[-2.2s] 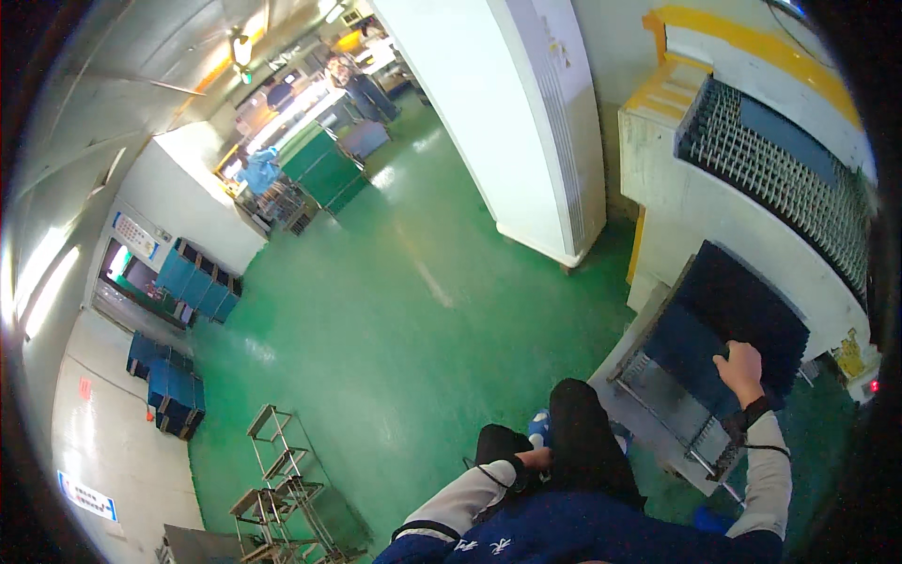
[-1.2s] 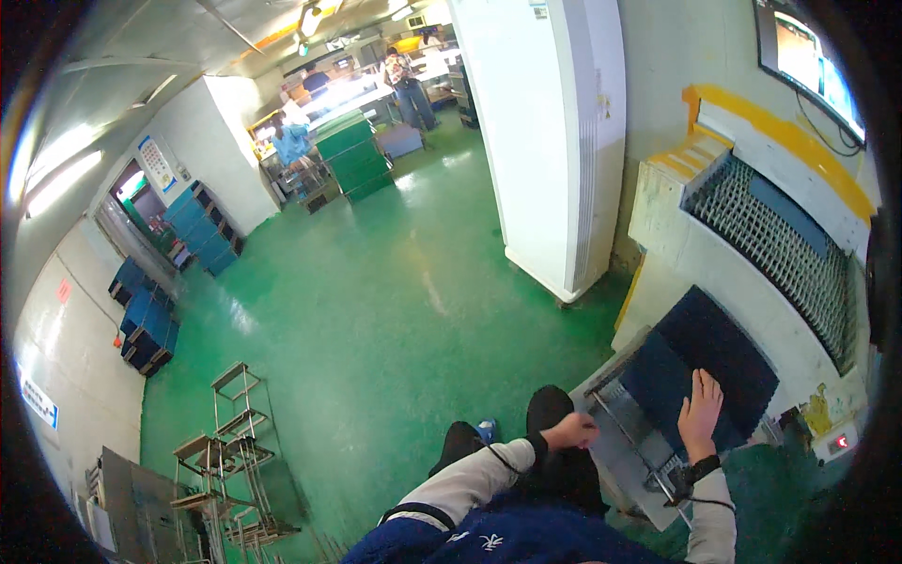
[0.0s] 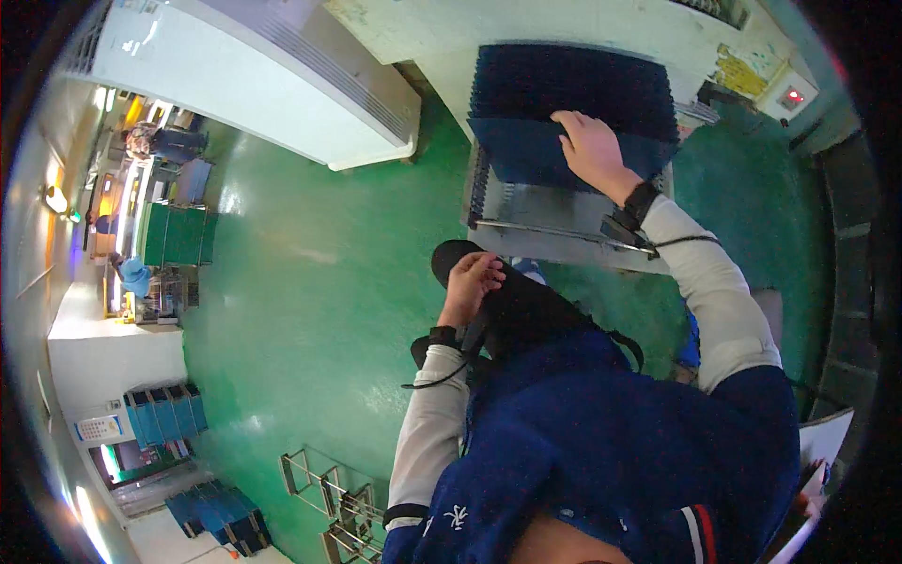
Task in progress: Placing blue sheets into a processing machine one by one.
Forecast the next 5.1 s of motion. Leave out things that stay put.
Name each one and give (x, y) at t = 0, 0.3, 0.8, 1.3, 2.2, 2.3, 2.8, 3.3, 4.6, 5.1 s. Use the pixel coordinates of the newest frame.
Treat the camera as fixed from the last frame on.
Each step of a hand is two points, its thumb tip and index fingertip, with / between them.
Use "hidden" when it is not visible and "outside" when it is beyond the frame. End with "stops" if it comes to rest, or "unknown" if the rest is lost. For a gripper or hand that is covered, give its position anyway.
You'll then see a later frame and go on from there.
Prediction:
blue sheet: (557, 155) (559, 156) (551, 160) (546, 158) (552, 158) (553, 158) (547, 159) (549, 160) outside outside
right hand: (565, 137)/(558, 121) (567, 139)/(568, 129) (571, 144)/(571, 128) (570, 142)/(572, 128) (575, 138)/(573, 115) (576, 138)/(574, 116) (575, 138)/(574, 115) (570, 136)/(571, 115) outside outside

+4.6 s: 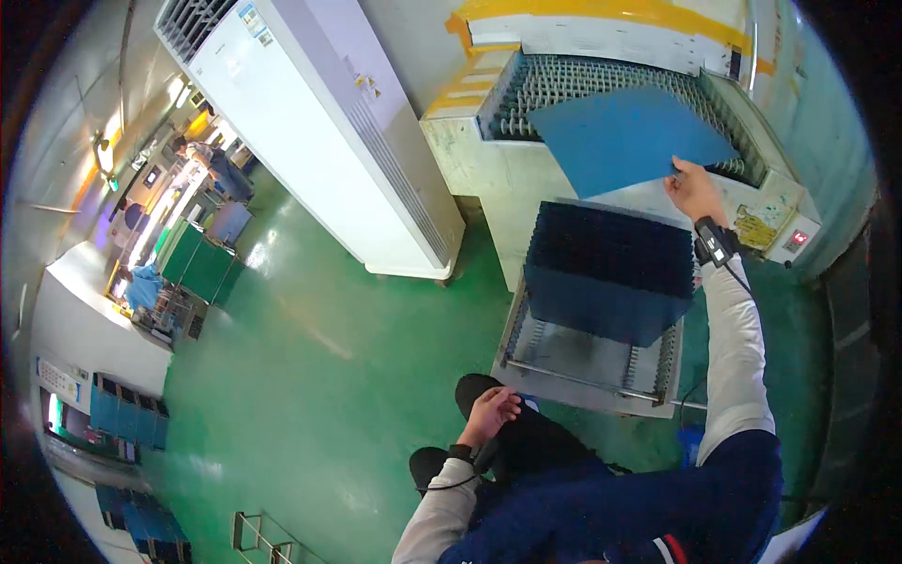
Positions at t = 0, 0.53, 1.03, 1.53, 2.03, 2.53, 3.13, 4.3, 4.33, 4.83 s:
blue sheet: (629, 138) (619, 83) stops
blue sheet: (603, 303) (603, 303) (603, 303) (603, 303) (585, 305) (577, 307) stops
right hand: (677, 156)/(678, 161) (657, 128)/(654, 130) (635, 123)/(621, 124) (610, 268)/(607, 262) (610, 302)/(613, 290) (607, 296)/(614, 283) stops

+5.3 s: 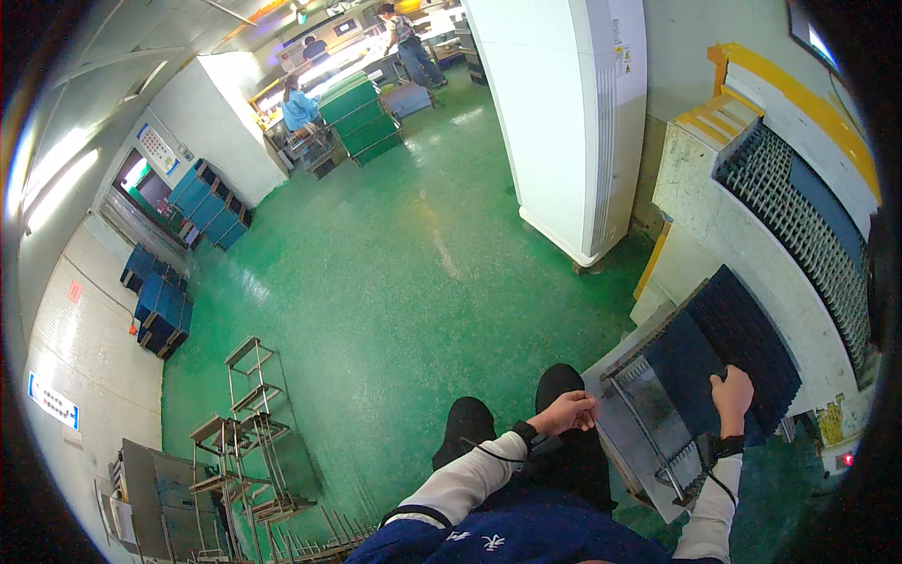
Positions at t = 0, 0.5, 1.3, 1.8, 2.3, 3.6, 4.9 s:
blue sheet: (689, 372) (689, 372) (688, 371) (688, 372) (687, 372) (814, 257) (830, 228)
right hand: (715, 379)/(730, 369) (716, 379)/(731, 369) (716, 379)/(731, 368) (717, 378)/(731, 368) (716, 377)/(730, 369) (842, 317)/(837, 310) (808, 275)/(802, 276)

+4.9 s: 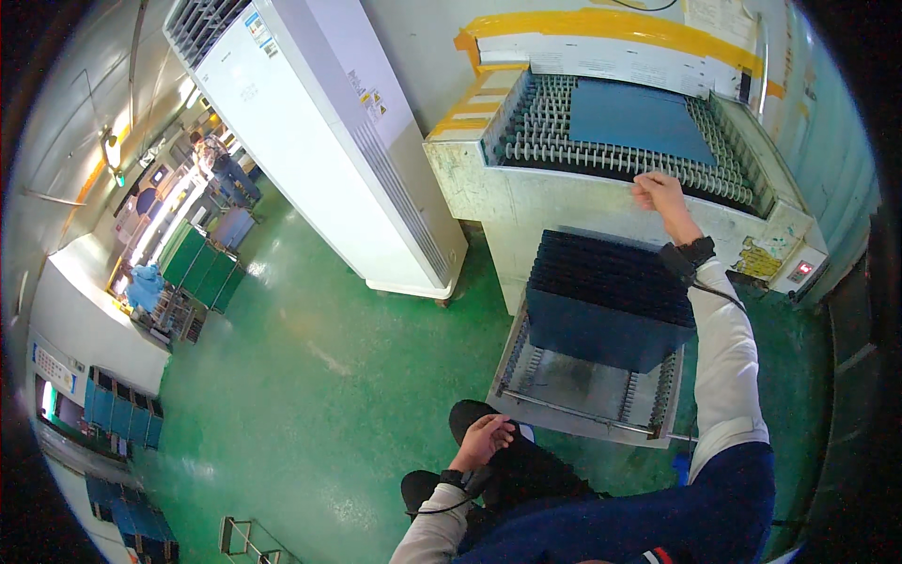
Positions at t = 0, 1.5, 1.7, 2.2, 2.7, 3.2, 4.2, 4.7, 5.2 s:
blue sheet: (606, 331) (606, 331) (606, 331) (606, 331) (580, 333) stops
right hand: (639, 177)/(635, 182) (636, 201)/(638, 187) (612, 283)/(612, 268) (604, 325)/(604, 303) (616, 318)/(621, 306) (611, 320)/(619, 302) stops

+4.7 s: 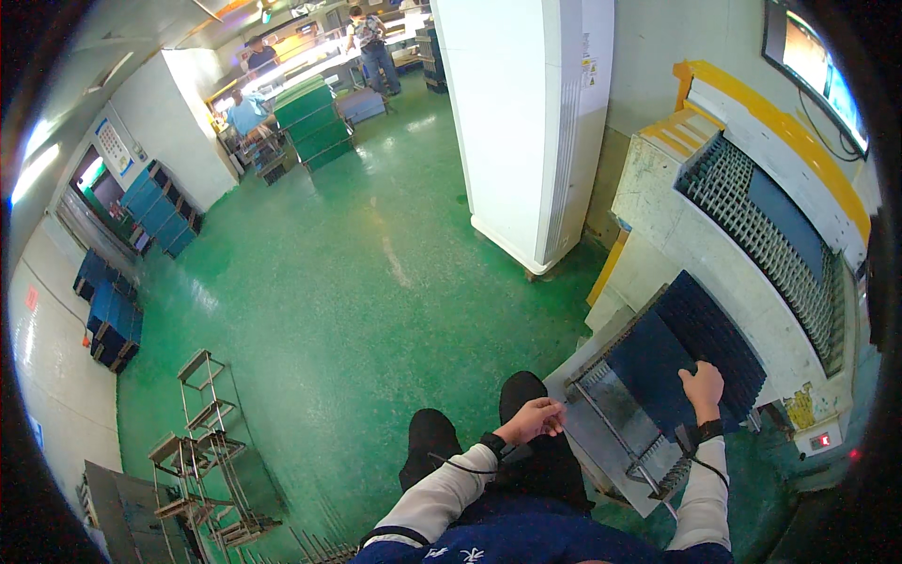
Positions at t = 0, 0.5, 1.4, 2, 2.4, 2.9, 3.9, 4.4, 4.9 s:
blue sheet: (655, 371) (656, 369) (655, 369) (655, 370) (655, 370) (656, 370) (656, 370) (654, 369) (695, 368)
right hand: (684, 374)/(699, 367) (684, 374)/(698, 369) (684, 373)/(697, 372) (684, 374)/(697, 372) (684, 374)/(698, 370) (684, 374)/(698, 371) (684, 374)/(697, 372) (684, 373)/(697, 369) (712, 357)/(723, 350)

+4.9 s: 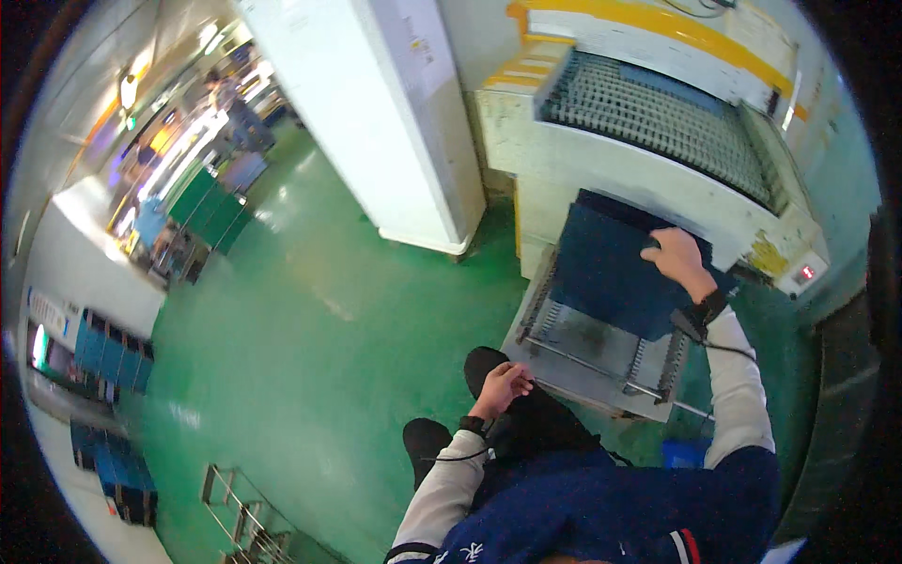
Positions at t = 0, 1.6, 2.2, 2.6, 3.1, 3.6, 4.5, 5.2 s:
blue sheet: (630, 274) (676, 111) stops
right hand: (644, 256)/(653, 244) (686, 149)/(680, 147) (664, 177)/(657, 181) (632, 258)/(631, 251) (623, 274)/(627, 265) (628, 278)/(632, 264) stops

